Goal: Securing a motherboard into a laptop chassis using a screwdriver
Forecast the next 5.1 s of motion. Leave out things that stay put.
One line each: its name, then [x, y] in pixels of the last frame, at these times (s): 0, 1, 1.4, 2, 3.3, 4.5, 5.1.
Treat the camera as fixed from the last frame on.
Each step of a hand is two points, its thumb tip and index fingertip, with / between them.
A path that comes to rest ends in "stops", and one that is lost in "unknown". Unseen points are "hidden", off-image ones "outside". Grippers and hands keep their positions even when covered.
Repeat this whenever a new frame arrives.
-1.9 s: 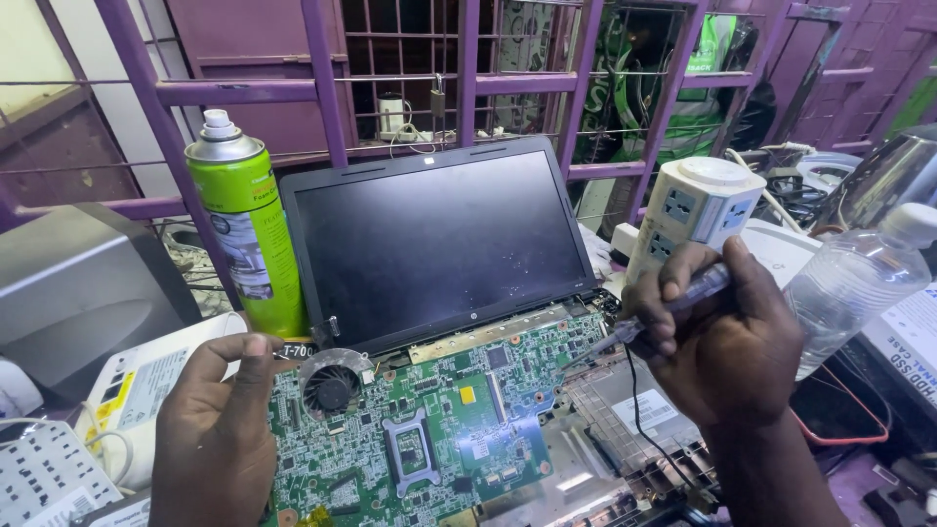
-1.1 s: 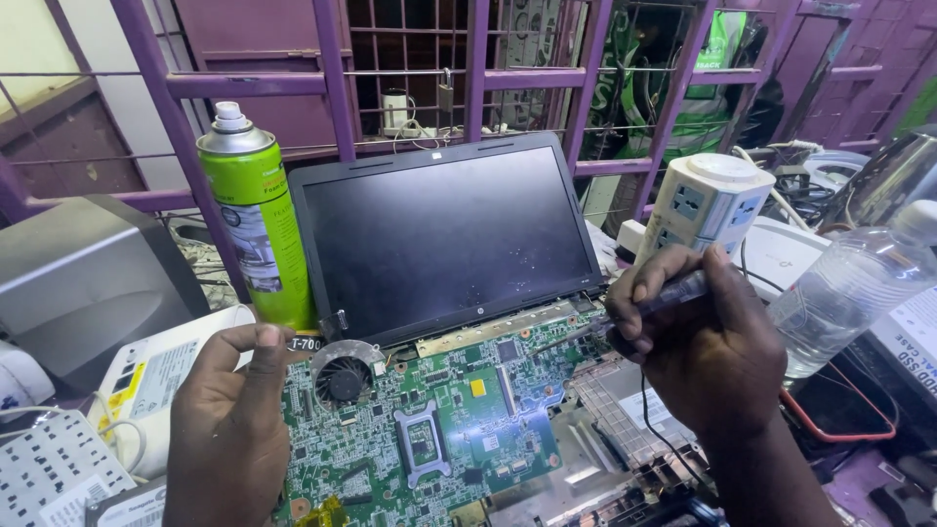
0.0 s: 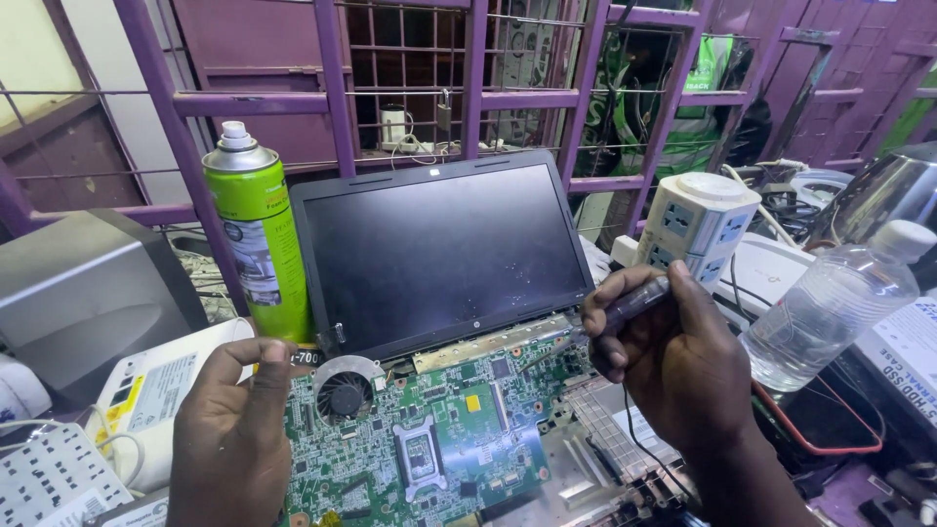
dark-handled screwdriver: [615, 316] [632, 317] [630, 319] [629, 319] [615, 331] [598, 330] [683, 307]
right hand: [675, 263]/[605, 299] [694, 274]/[633, 312] [689, 277]/[632, 315] [689, 276]/[629, 312] [682, 291]/[617, 325] [656, 282]/[585, 315] [765, 252]/[685, 283]

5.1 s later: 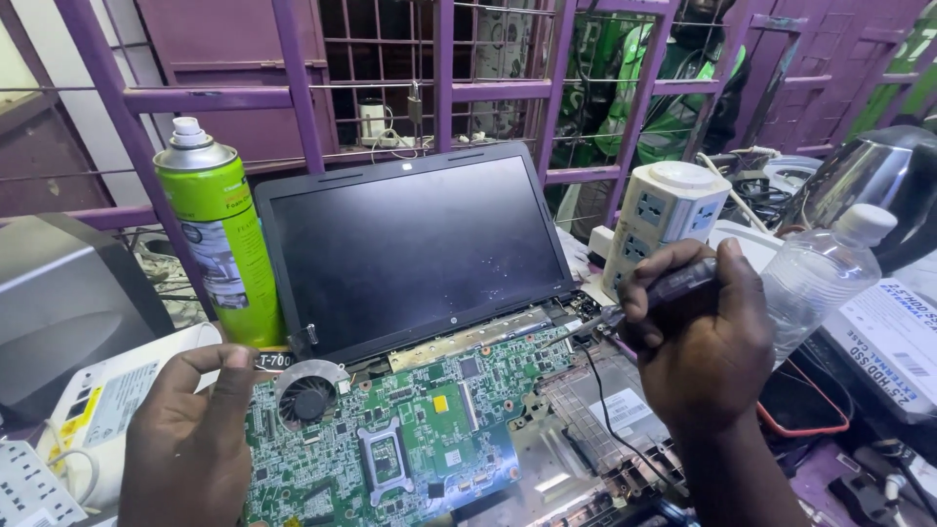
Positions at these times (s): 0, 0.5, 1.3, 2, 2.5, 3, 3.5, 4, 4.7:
dark-handled screwdriver: [650, 299] [638, 301] [623, 309] [627, 308] [627, 307] [624, 311] [619, 310] [601, 315] [581, 326]
right hand: [729, 241]/[651, 274] [714, 244]/[635, 281] [697, 249]/[621, 289] [699, 248]/[622, 288] [699, 251]/[621, 291] [697, 251]/[619, 292] [692, 255]/[616, 292] [672, 263]/[602, 295] [648, 291]/[578, 312]

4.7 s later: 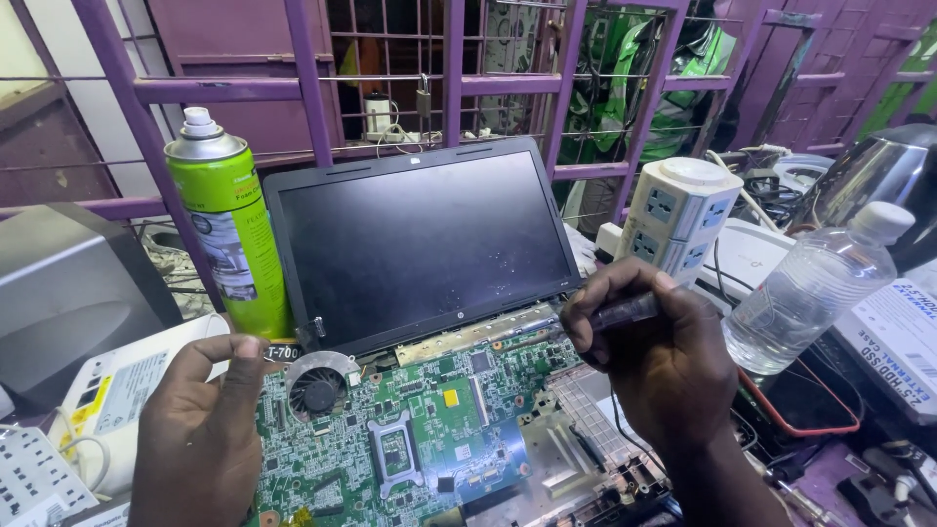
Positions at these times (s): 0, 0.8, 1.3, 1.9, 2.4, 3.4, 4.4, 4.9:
dark-handled screwdriver: [593, 321] [590, 318] [588, 319] [592, 320] [589, 320] [569, 322] [611, 325] [631, 320]
right hand: [662, 286]/[590, 306] [658, 282]/[589, 298] [654, 283]/[587, 300] [658, 283]/[592, 301] [655, 285]/[590, 302] [641, 271]/[570, 312] [687, 269]/[610, 318] [703, 263]/[626, 316]

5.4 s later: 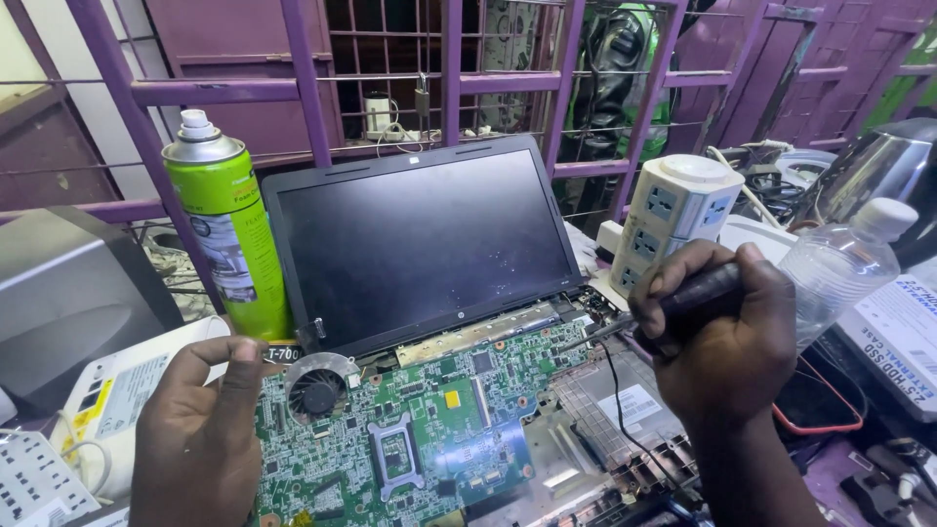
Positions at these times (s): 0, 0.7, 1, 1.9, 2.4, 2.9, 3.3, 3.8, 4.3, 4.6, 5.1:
green laptop motherboard with fan: [400, 423] [398, 422] [397, 423] [374, 392] [392, 399] [401, 394] [464, 404] [542, 450] [545, 454] [529, 420] [492, 390]
dark-handled screwdriver: [662, 307] [636, 335] [631, 359] [525, 446] [699, 446] [620, 335] [684, 386] [761, 447] [771, 457] [787, 429] [773, 390]
left hand: [254, 344]/[264, 350] [249, 343]/[269, 354] [236, 349]/[259, 362] [143, 357]/[129, 329] [225, 350]/[174, 325] [275, 362]/[283, 321] outside/[341, 488] outside outside [388, 467]/[395, 419] [338, 422]/[327, 328]
right hand: [751, 246]/[667, 291] [679, 251]/[599, 286] [626, 273]/[580, 309] [490, 467]/[487, 466] [652, 420]/[604, 402] [590, 336]/[572, 299] [679, 364]/[653, 309] [709, 434]/[718, 449] [717, 443]/[719, 455] [732, 406]/[744, 431] [716, 366]/[721, 393]

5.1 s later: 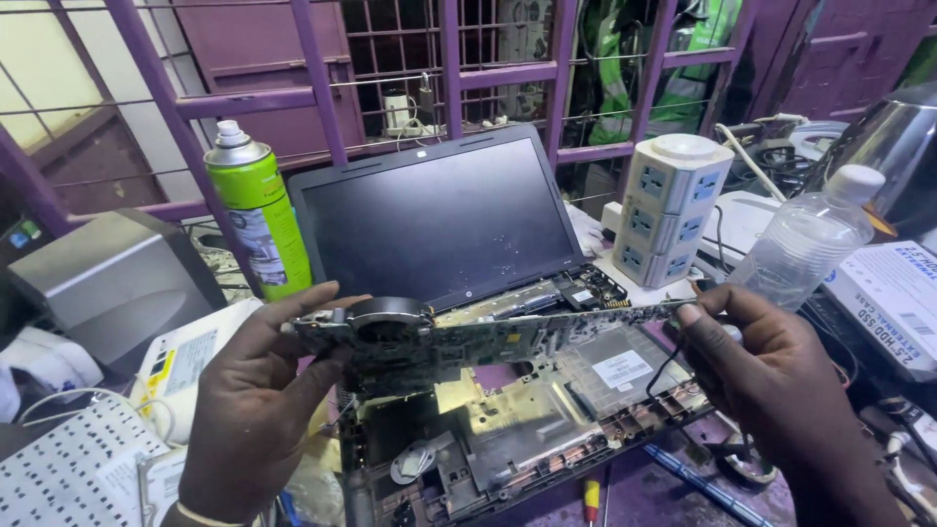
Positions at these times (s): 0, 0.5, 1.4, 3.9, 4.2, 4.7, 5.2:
green laptop motherboard with fan: [476, 340] [480, 410] [490, 443] [447, 283] stops
dark-handled screwdriver: [729, 337] [725, 378] [734, 454] hidden hidden hidden hidden
left hand: [347, 364]/[336, 290] [378, 515]/[384, 454] [338, 449]/[379, 344] [408, 243]/[453, 238] [409, 242]/[449, 236] [404, 251]/[436, 238] [386, 262]/[434, 241]
right hand: [679, 318]/[684, 341] [675, 363]/[693, 399] [689, 445]/[692, 461] unknown

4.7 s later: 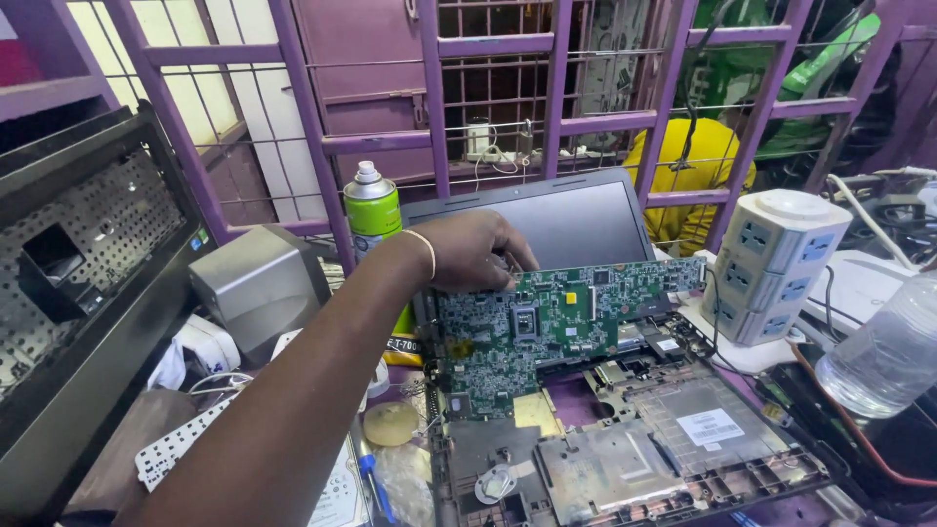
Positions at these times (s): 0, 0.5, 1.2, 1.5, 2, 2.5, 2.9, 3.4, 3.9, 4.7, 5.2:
green laptop motherboard with fan: [542, 318] [545, 319] [548, 320] [550, 323] [551, 324] [550, 324] [550, 325] [550, 326] [551, 327] [576, 406] [580, 411]
dark-handled screwdriver: hidden hidden [709, 385] [692, 388] [699, 395] [654, 388] [640, 387] [639, 386] [639, 390] hidden hidden
left hand: [511, 288]/[538, 278] [495, 296]/[537, 281] [485, 301]/[539, 283] [474, 301]/[536, 287] [480, 306]/[535, 289] [482, 305]/[535, 288] [482, 306]/[536, 289] [482, 309]/[536, 289] [482, 310]/[536, 290] [574, 444]/[543, 413] [573, 450]/[540, 422]

